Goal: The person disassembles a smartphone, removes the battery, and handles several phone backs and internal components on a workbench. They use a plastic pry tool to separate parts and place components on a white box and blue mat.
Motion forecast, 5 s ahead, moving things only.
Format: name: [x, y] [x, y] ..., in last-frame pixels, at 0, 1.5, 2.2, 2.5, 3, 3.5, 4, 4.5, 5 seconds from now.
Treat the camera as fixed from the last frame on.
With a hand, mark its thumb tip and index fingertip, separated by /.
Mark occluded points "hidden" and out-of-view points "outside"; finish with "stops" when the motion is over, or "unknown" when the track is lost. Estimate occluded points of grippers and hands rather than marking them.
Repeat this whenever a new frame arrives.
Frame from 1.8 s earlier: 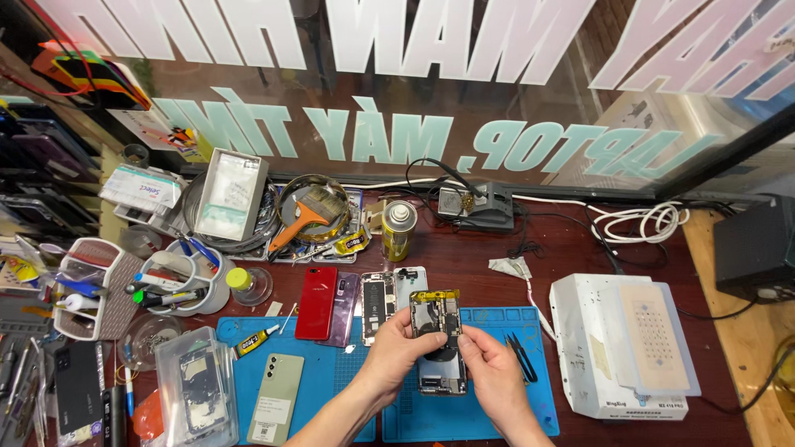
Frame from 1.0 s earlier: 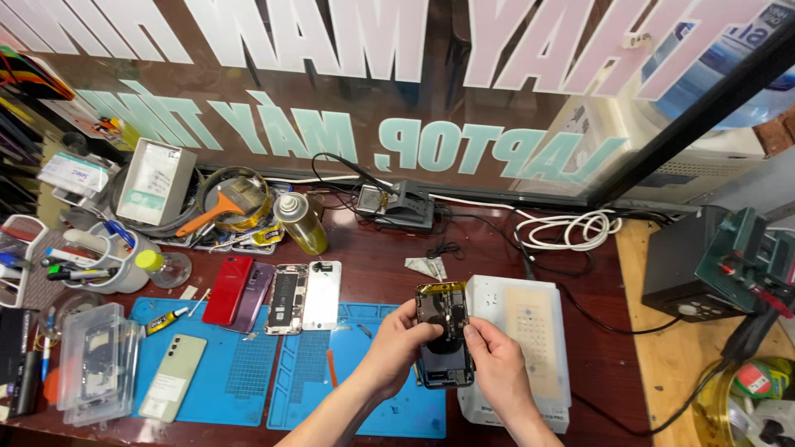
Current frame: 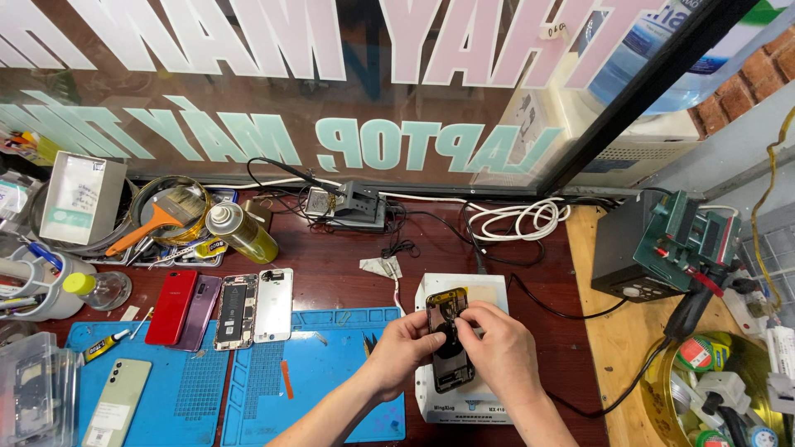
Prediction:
open phone chassis with yellow tape: [450, 339] [469, 344] stops
left hand: [443, 337]/[454, 324] [462, 333]/[463, 324] [478, 365]/[485, 329] [480, 364]/[479, 325] [480, 365]/[477, 323] [471, 335]/[468, 315] [460, 313]/[468, 289] [463, 340]/[452, 287] [463, 342]/[447, 284]
right hand: [460, 322]/[465, 318] [492, 327]/[497, 307] [491, 310]/[489, 308] [492, 310]/[491, 311] [489, 306]/[487, 311] [485, 307]/[483, 309] [486, 316]/[483, 312] [471, 312]/[477, 292] [471, 310]/[474, 307]

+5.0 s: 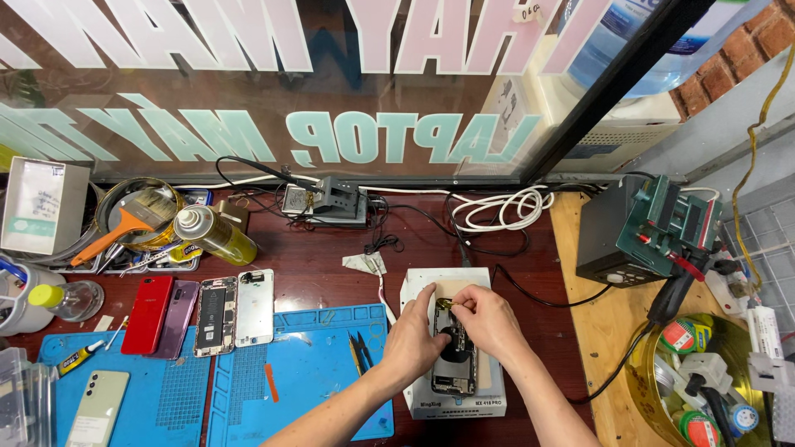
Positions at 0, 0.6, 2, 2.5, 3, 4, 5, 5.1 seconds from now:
left hand: [447, 342]/[429, 283] [447, 343]/[433, 284] [446, 345]/[430, 282] [444, 347]/[432, 281] [441, 341]/[439, 280] [434, 323]/[420, 286] [442, 322]/[439, 291] [440, 322]/[437, 291]
right hand: [454, 308]/[457, 305] [470, 322]/[467, 301] [463, 335]/[441, 288] [462, 333]/[443, 299] [461, 334]/[447, 311] [463, 297]/[456, 293] [473, 327]/[471, 299] [473, 325]/[472, 297]

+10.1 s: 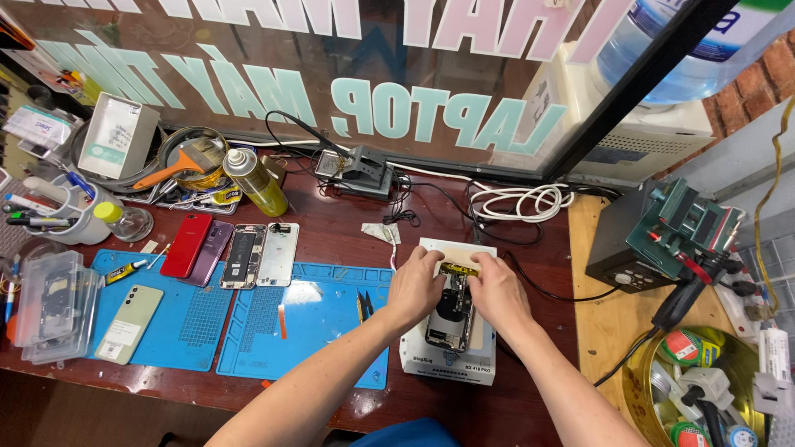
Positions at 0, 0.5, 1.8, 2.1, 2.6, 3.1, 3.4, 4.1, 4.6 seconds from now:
open phone chassis with yellow tape: [452, 308] [455, 304] [286, 274] [275, 277] [253, 270] [271, 254] [277, 252] [279, 245] [265, 280]
left hand: [443, 277]/[441, 258] [440, 296]/[434, 288] [218, 259]/[227, 260] [193, 263]/[199, 274] [149, 257]/[166, 263] [202, 227]/[212, 227] [214, 229]/[222, 215] [215, 232]/[222, 208] [150, 278]/[158, 264]
right hand: [471, 279]/[476, 259] [474, 301]/[482, 268] [242, 261]/[234, 260] [225, 262]/[220, 263] [199, 252]/[192, 252] [217, 228]/[213, 227] [226, 235]/[221, 233] [226, 233]/[218, 233] [198, 276]/[196, 278]

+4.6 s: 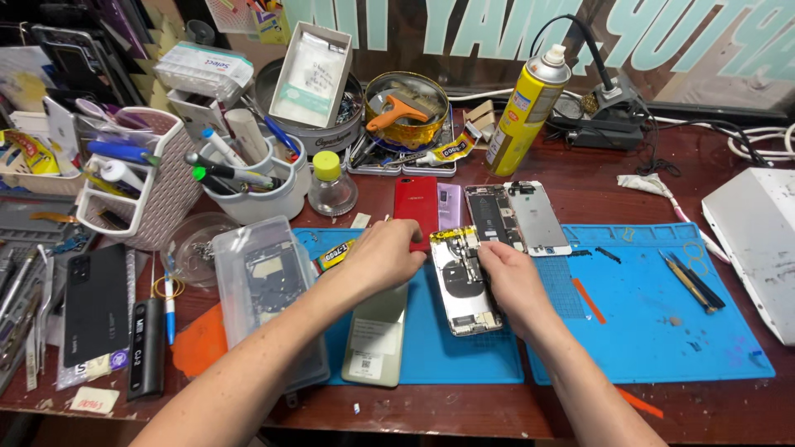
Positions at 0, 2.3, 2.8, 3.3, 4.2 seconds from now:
open phone chassis with yellow tape: [463, 281] [437, 317] stops
red phone: [416, 206] [416, 206] [416, 206] [416, 206] [444, 209]
purple phone: [450, 207] [450, 207] [450, 207] [450, 207] [463, 224]
white phone screen panel: [537, 217] [537, 217] [537, 217] [537, 217] [538, 199]
left hand: [422, 253]/[419, 236] [402, 319]/[394, 265] [393, 301]/[383, 271] [421, 256]/[399, 236] [458, 226]/[418, 173]

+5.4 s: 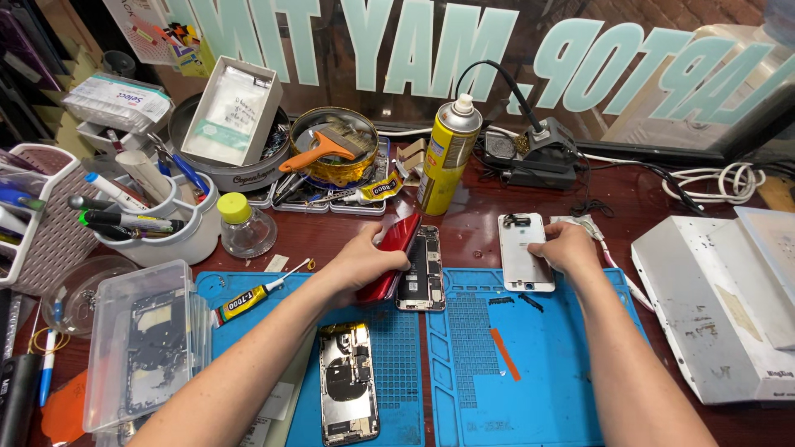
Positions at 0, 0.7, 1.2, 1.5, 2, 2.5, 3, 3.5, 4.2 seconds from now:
open phone chassis with yellow tape: [348, 384] [348, 384] [347, 379] [346, 377] [345, 373] [380, 337] [385, 345] stops
red phone: [390, 257] [445, 246] [480, 226] [479, 227] [462, 236] stops
purple phone: [405, 255] [447, 275] hidden hidden hidden hidden hidden hidden hidden
open iPhone body with battery: [422, 268] [480, 258] [530, 249] [576, 258] [568, 257] stops
yellow and black T-7000 glue tube: [242, 303] [242, 303] [242, 303] [242, 303] [248, 303] [255, 288] [262, 275] [337, 240] [342, 240]
pale green phone with white label: [280, 397] [280, 397] [280, 397] [280, 397] [280, 397] [280, 397] [280, 397] [289, 358] [292, 336]
gold-handled tweezers: [606, 332] [606, 332] [606, 332] [606, 332] [606, 332] [606, 332] [606, 332] [606, 332] [607, 315]
left hand: [403, 266]/[381, 227] [462, 262]/[436, 211] [483, 257]/[468, 198] [482, 256]/[471, 205] [307, 258]/[315, 248] [255, 288]/[254, 268] [202, 363]/[189, 275] [320, 399]/[310, 327] [381, 323]/[375, 272]
right hand: [528, 251]/[545, 233] [492, 248]/[496, 230] [557, 242]/[554, 233] [603, 257]/[604, 250] [334, 361]/[365, 292] [350, 335]/[370, 264] [287, 281]/[283, 266] [349, 268]/[353, 243] [601, 326]/[617, 324]

